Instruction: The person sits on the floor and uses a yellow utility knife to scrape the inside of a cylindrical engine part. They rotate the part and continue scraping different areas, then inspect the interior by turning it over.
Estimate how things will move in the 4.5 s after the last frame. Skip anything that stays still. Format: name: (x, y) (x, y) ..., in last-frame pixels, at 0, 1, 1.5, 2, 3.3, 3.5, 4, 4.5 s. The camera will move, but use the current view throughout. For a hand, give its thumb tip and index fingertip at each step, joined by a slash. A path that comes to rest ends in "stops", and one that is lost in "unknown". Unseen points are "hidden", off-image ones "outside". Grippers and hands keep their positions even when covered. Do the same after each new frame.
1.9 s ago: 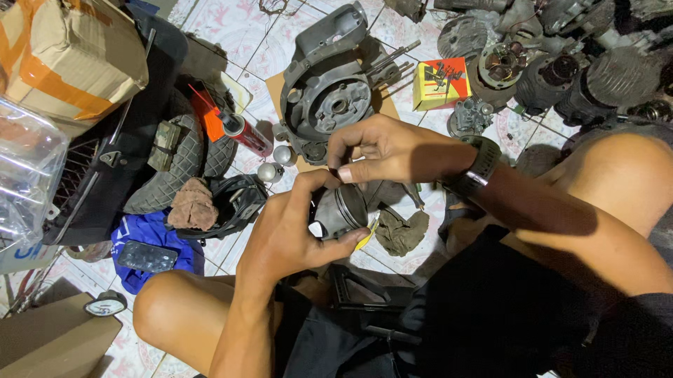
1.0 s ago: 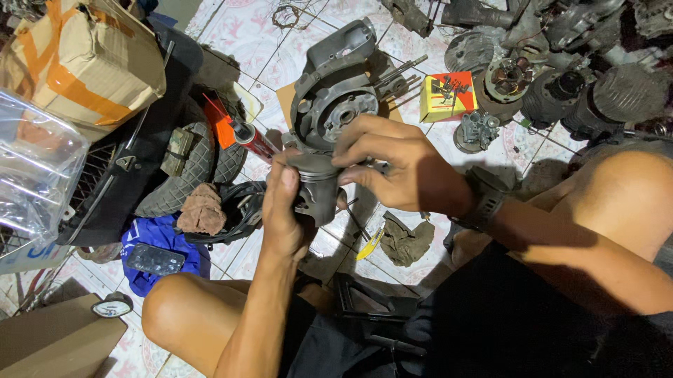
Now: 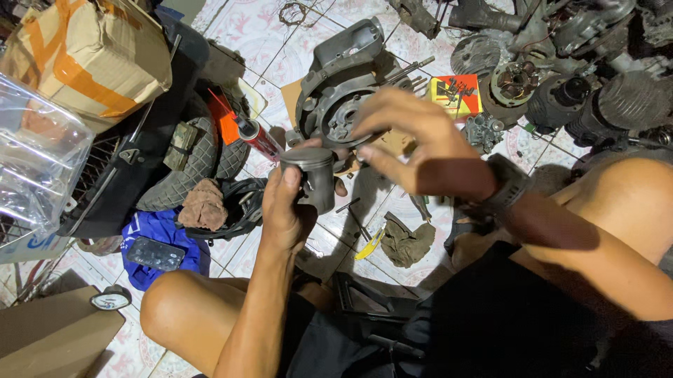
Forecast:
thin piston ring: (348, 133) (349, 141) (417, 77) (399, 98) hidden hidden hidden hidden
left hand: (296, 172)/(323, 144) (347, 186)/(306, 155) (331, 174)/(295, 139) (329, 171)/(296, 134) (333, 171)/(304, 140) (334, 171)/(304, 140) (333, 171)/(302, 142) (340, 175)/(301, 148)
right hand: (363, 152)/(359, 140) (364, 163)/(335, 127) (426, 75)/(420, 68) (401, 98)/(399, 88) (405, 85)/(404, 82) (406, 88)/(401, 86) (402, 86)/(408, 99) (396, 105)/(397, 104)

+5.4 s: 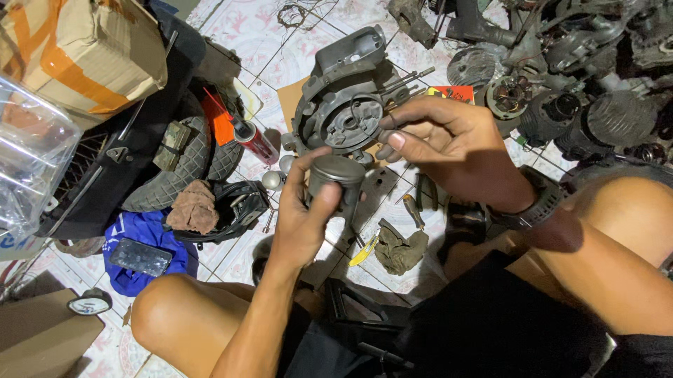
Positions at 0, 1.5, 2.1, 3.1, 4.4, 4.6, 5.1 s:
thin piston ring: (364, 131) (351, 146) (344, 159) (341, 160) (336, 169) stops
left hand: (334, 188)/(331, 151) (372, 194)/(314, 151) (371, 196)/(302, 148) (355, 190)/(320, 144) (340, 191)/(314, 152) (319, 192)/(316, 153) (314, 191)/(313, 157)
right hand: (392, 139)/(384, 128) (378, 162)/(373, 144) (365, 174)/(355, 162) (372, 165)/(358, 154) (370, 177)/(358, 174) (377, 175)/(357, 179) (367, 185)/(358, 182)

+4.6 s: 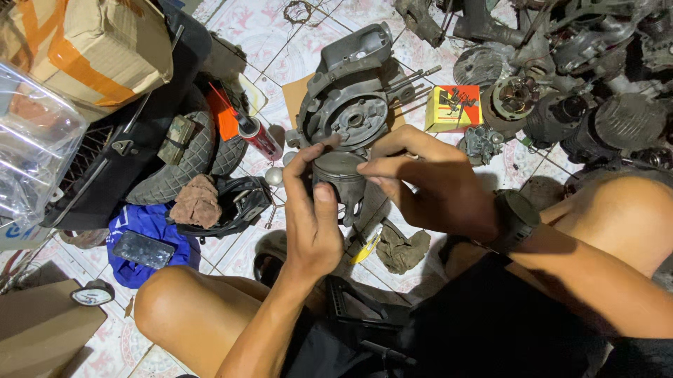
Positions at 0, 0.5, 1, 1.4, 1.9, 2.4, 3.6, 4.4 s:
grey metal piston: (338, 184) (338, 187) (333, 184) (352, 195) (363, 212) (367, 214) (366, 239) (361, 239)
thin piston ring: (339, 165) (338, 168) (338, 169) (362, 186) (378, 207) (380, 204) (381, 236) (379, 239)
left hand: (322, 187)/(320, 149) (317, 186)/(317, 152) (351, 188)/(317, 151) (376, 215)/(338, 163) (387, 240)/(343, 176) (387, 230)/(360, 180) (380, 264)/(352, 199) (374, 269)/(347, 203)
right hand: (380, 172)/(361, 175) (370, 181)/(361, 179) (373, 198)/(363, 188) (371, 176)/(357, 152) (372, 176)/(369, 176) (370, 171)/(362, 167) (371, 220)/(368, 221) (368, 219)/(368, 223)

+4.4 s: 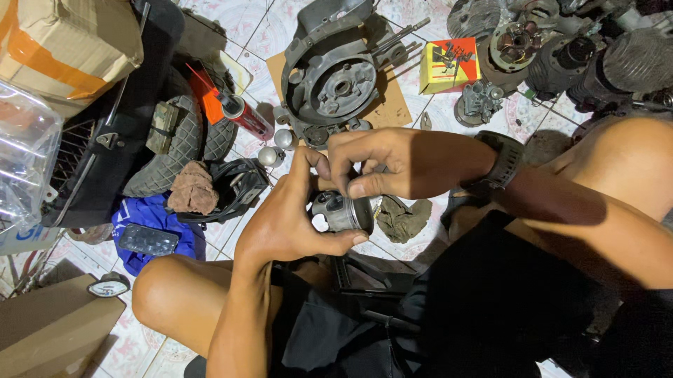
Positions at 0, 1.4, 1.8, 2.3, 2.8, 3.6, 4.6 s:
grey metal piston: (342, 211) (320, 181) (318, 174) (319, 154) (323, 146) (325, 150) (306, 137)
thin piston ring: (357, 209) (336, 174) (334, 168) (345, 144) hidden hidden hidden
left hand: (357, 241)/(325, 175) (351, 200)/(296, 152) (347, 202)/(294, 145) (338, 190)/(302, 119) (302, 167)/(311, 115) (349, 185)/(308, 115) (337, 157)/(296, 136)
right hand: (344, 189)/(346, 194) (365, 203)/(318, 154) (355, 190)/(310, 144) (355, 185)/(331, 112) (353, 153)/(343, 136) (353, 154)/(340, 131) (339, 147)/(334, 143)

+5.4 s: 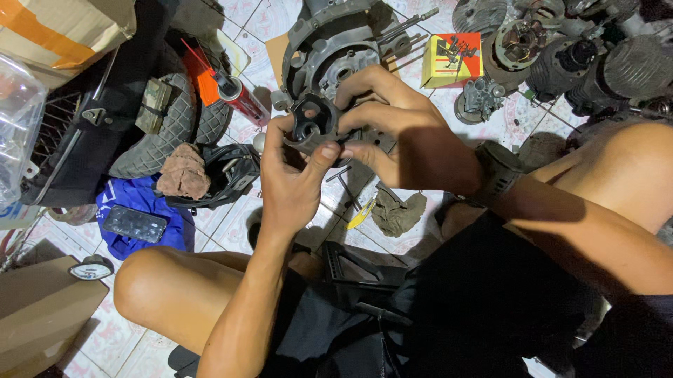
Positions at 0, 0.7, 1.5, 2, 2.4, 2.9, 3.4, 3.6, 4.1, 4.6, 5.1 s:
grey metal piston: (312, 125) (281, 114) (269, 119) (284, 129) (304, 139) (321, 143) (327, 147) (335, 149) (349, 153) stops
steel piston wrist pin: hidden (375, 141) (372, 151) (374, 113) (379, 146) (380, 144) (382, 146) (387, 145) (393, 152) (384, 146) (380, 148)
left hand: (332, 143)/(308, 125) (275, 118)/(270, 108) (243, 123)/(246, 99) (231, 126)/(271, 101) (268, 164)/(283, 102) (337, 181)/(301, 102) (360, 195)/(315, 106) (369, 198)/(320, 110) (380, 203)/(334, 112) (380, 199)/(318, 108) (378, 193)/(318, 110)
right hand: (340, 145)/(344, 132) (355, 75)/(359, 70) (371, 149)/(374, 149) (362, 118)/(360, 115) (383, 141)/(358, 131) (379, 156)/(379, 132) (378, 153)/(374, 136) (385, 149)/(373, 138) (395, 154)/(381, 149) (396, 142)/(377, 149) (384, 149)/(375, 140)

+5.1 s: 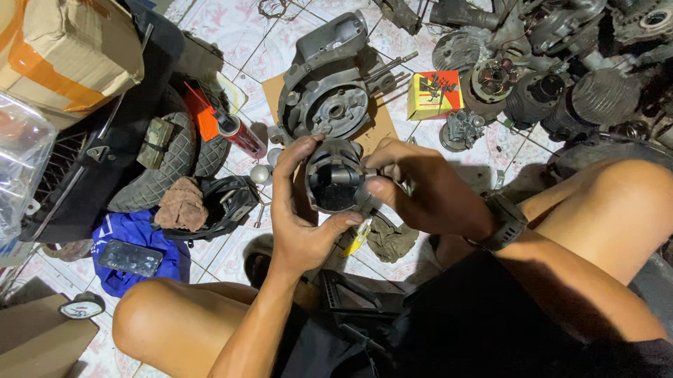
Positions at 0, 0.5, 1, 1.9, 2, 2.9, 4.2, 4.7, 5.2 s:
grey metal piston: (336, 178) (331, 177) (336, 174) (353, 184) (352, 185) (324, 170) (358, 183) (354, 188) (338, 179)
steel piston wrist pin: (367, 176) (356, 178) (354, 180) (352, 183) (352, 184) (327, 167) hidden hidden (343, 178)
left hand: (366, 217)/(310, 144) (351, 217)/(310, 148) (336, 210)/(314, 150) (335, 211)/(340, 151) (339, 212)/(342, 151) (322, 197)/(311, 158) (366, 205)/(346, 155) (362, 215)/(344, 164) (358, 203)/(321, 156)
right hand: (371, 177)/(362, 169) (369, 182)/(368, 173) (367, 193)/(370, 176) (356, 214)/(355, 145) (358, 218)/(353, 146) (355, 196)/(354, 180) (354, 193)/(366, 182) (350, 197)/(368, 195) (367, 172)/(358, 169)

